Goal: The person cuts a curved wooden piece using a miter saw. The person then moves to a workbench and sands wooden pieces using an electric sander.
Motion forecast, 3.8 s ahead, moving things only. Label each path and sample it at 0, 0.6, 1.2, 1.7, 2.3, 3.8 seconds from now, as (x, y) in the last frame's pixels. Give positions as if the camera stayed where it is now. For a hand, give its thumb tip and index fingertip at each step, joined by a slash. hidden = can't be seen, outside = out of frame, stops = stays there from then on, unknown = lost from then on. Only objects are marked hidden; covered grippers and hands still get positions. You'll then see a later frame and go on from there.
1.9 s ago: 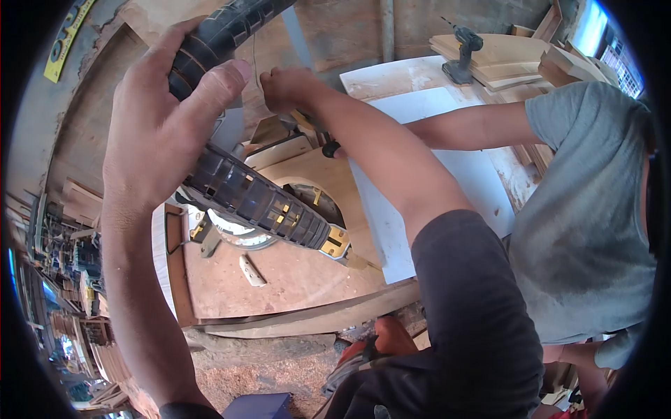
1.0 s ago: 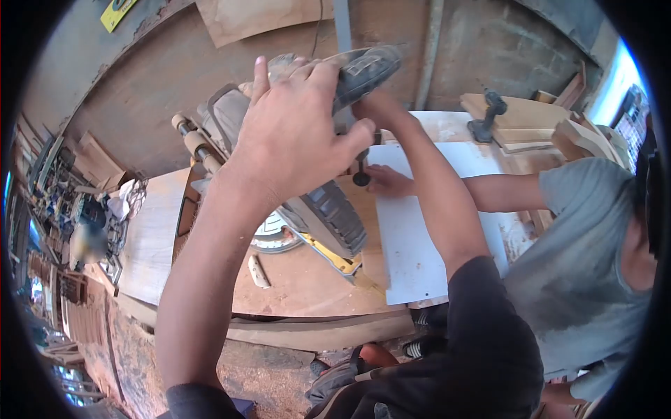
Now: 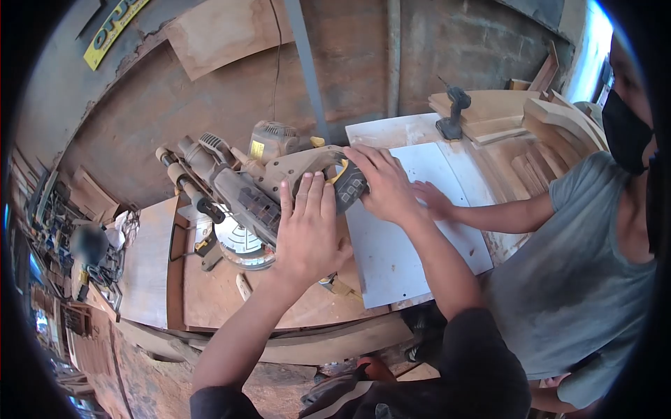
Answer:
miter saw head with handle: (270, 189) (244, 214) (262, 218) (267, 213) (271, 211) (258, 214)
left hand: (338, 236)/(325, 182) (335, 266)/(292, 220) (224, 316)/(232, 321) (220, 315)/(228, 328) (379, 313)/(351, 293) (244, 323)/(250, 327)
right hand: (364, 187)/(348, 150) (314, 191)/(282, 158) (339, 206)/(320, 188) (335, 206)/(315, 188) stops

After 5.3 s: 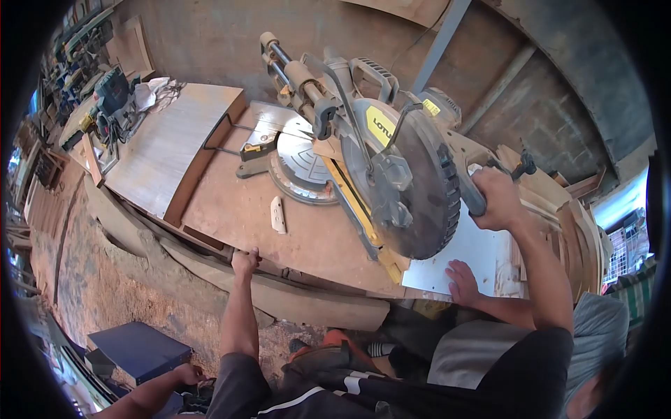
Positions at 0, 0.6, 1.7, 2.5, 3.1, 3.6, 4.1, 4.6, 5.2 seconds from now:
miter saw head with handle: (404, 173) (381, 142) (401, 164) (376, 139) (369, 120) (393, 155) (380, 147) (364, 125) (368, 64)
left hand: (256, 248)/(256, 256) (256, 246)/(257, 254) (257, 248)/(256, 254) (257, 248)/(257, 255) (257, 247)/(256, 253) (257, 247)/(256, 255) (257, 246)/(257, 255) (257, 247)/(256, 255) (268, 296)/(266, 298)
right hand: (475, 207)/(474, 191) (441, 170)/(439, 153) (471, 194)/(469, 178) (433, 172)/(432, 153) (428, 143)/(428, 126) (458, 193)/(457, 175) (436, 188)/(436, 170) (414, 162)/(416, 143) outside

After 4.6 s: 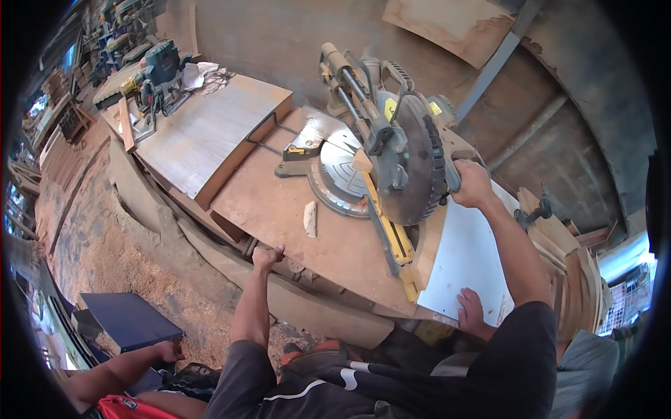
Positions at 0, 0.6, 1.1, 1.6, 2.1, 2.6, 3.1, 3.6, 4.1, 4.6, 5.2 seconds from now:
miter saw head with handle: (407, 149) (422, 94) (414, 75) (419, 66) stops
small wooden offcut block: (362, 161) (362, 161) (362, 161) (362, 161) (362, 161) (312, 180) (255, 218) stops
left hand: (283, 245)/(280, 252) (282, 295)/(278, 296) (265, 343)/(263, 344) (245, 331)/(243, 330) (222, 330)/(218, 325) (233, 338)/(228, 336) (260, 260)/(254, 251) (258, 322)/(252, 321) (250, 323)/(246, 321) (261, 339)/(259, 339) (221, 333)/(216, 332)
right hand: (450, 190)/(455, 172) (482, 45)/(478, 31) (458, 14)/(465, 3) (451, 7)/outside (304, 172)/(304, 162) (302, 216)/(311, 203) (351, 355)/(353, 350) (362, 343)/(367, 343) (355, 270)/(361, 267) (328, 341)/(334, 341) (263, 261)/(272, 255)

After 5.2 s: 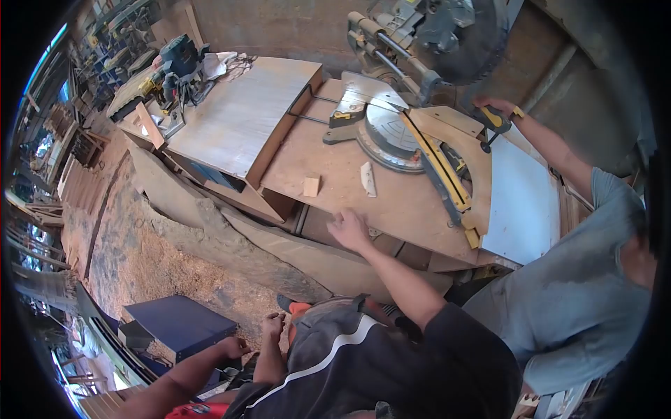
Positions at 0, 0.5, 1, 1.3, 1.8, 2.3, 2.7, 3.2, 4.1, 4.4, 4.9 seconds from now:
small wooden offcut block: (311, 186) (308, 188) (309, 222) (311, 239) (322, 207) (291, 222) (239, 126) (239, 126) hidden hidden hidden
left hand: (284, 314)/(279, 315) (250, 307)/(252, 311) (244, 290)/(245, 291) (236, 278)/(234, 277) (230, 294)/(230, 293) (226, 296)/(225, 295) (220, 302)/(218, 303) (207, 325)/(206, 325) (159, 286)/(155, 284) (134, 271)/(134, 271) (89, 231)/(92, 230)
right hand: (330, 226)/(339, 219) (297, 192)/(314, 178) (303, 219)/(307, 212) (317, 242)/(308, 223) (312, 216)/(310, 175) (284, 208)/(279, 214) (253, 226)/(263, 217) (265, 243)/(266, 238) (178, 248)/(184, 245) (202, 227)/(211, 228) (131, 219)/(136, 217)

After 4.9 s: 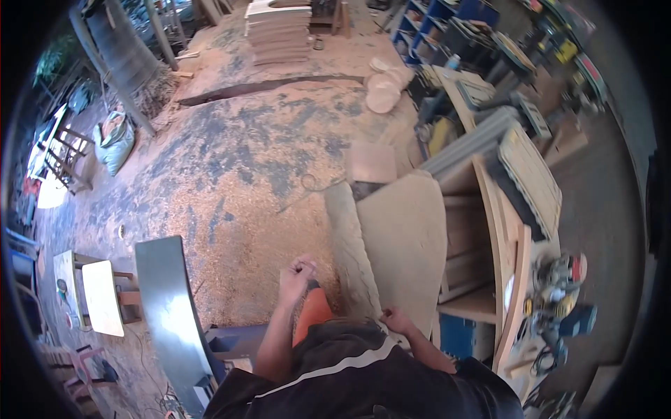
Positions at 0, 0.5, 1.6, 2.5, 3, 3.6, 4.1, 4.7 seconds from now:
U-shaped wooden panel: (279, 7) (279, 7) (279, 7) (279, 7) (279, 7) (267, 11) (261, 11) outside
left hand: (311, 265)/(311, 260) (143, 76)/(173, 69) (159, 23)/(161, 24) (198, 20)/(196, 22) (201, 12)/(202, 10) (244, 6)/(243, 12) (244, 3)/(244, 9) outside
right hand: (382, 318)/(384, 312) (361, 229)/(365, 230) (277, 92)/(276, 91) (235, 19)/(238, 21) (234, 12)/(243, 10) (260, 2)/(269, 5) (248, 2)/(254, 7) outside

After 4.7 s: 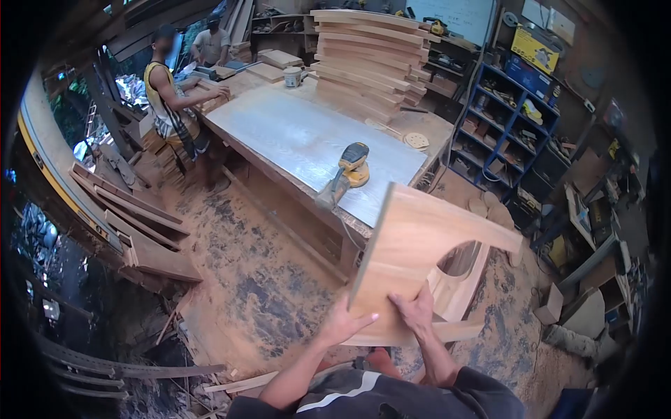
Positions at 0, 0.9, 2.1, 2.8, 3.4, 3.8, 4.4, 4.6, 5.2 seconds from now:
U-shaped wooden panel: (419, 262) (203, 223) (313, 142) (313, 137) stops
yellow and black orbital sander: (352, 168) (350, 166) (319, 217) (342, 196) (358, 187) (358, 191) (359, 192) (360, 192) (347, 182)
left hand: (376, 313)/(363, 294) (189, 240)/(191, 245) (281, 129)/(284, 129) (300, 162)/(310, 149) (302, 164)/(311, 152) (297, 162)/(310, 149) (296, 162)/(309, 150) (297, 161)/(309, 149) (302, 157)/(309, 150)
right hand: (390, 294)/(409, 278) (332, 142)/(353, 129) (287, 179)/(318, 169) (319, 176)/(339, 154) (340, 159)/(357, 147) (339, 160)/(357, 151) (340, 160)/(358, 154) (341, 161)/(363, 153) (319, 155)/(327, 148)

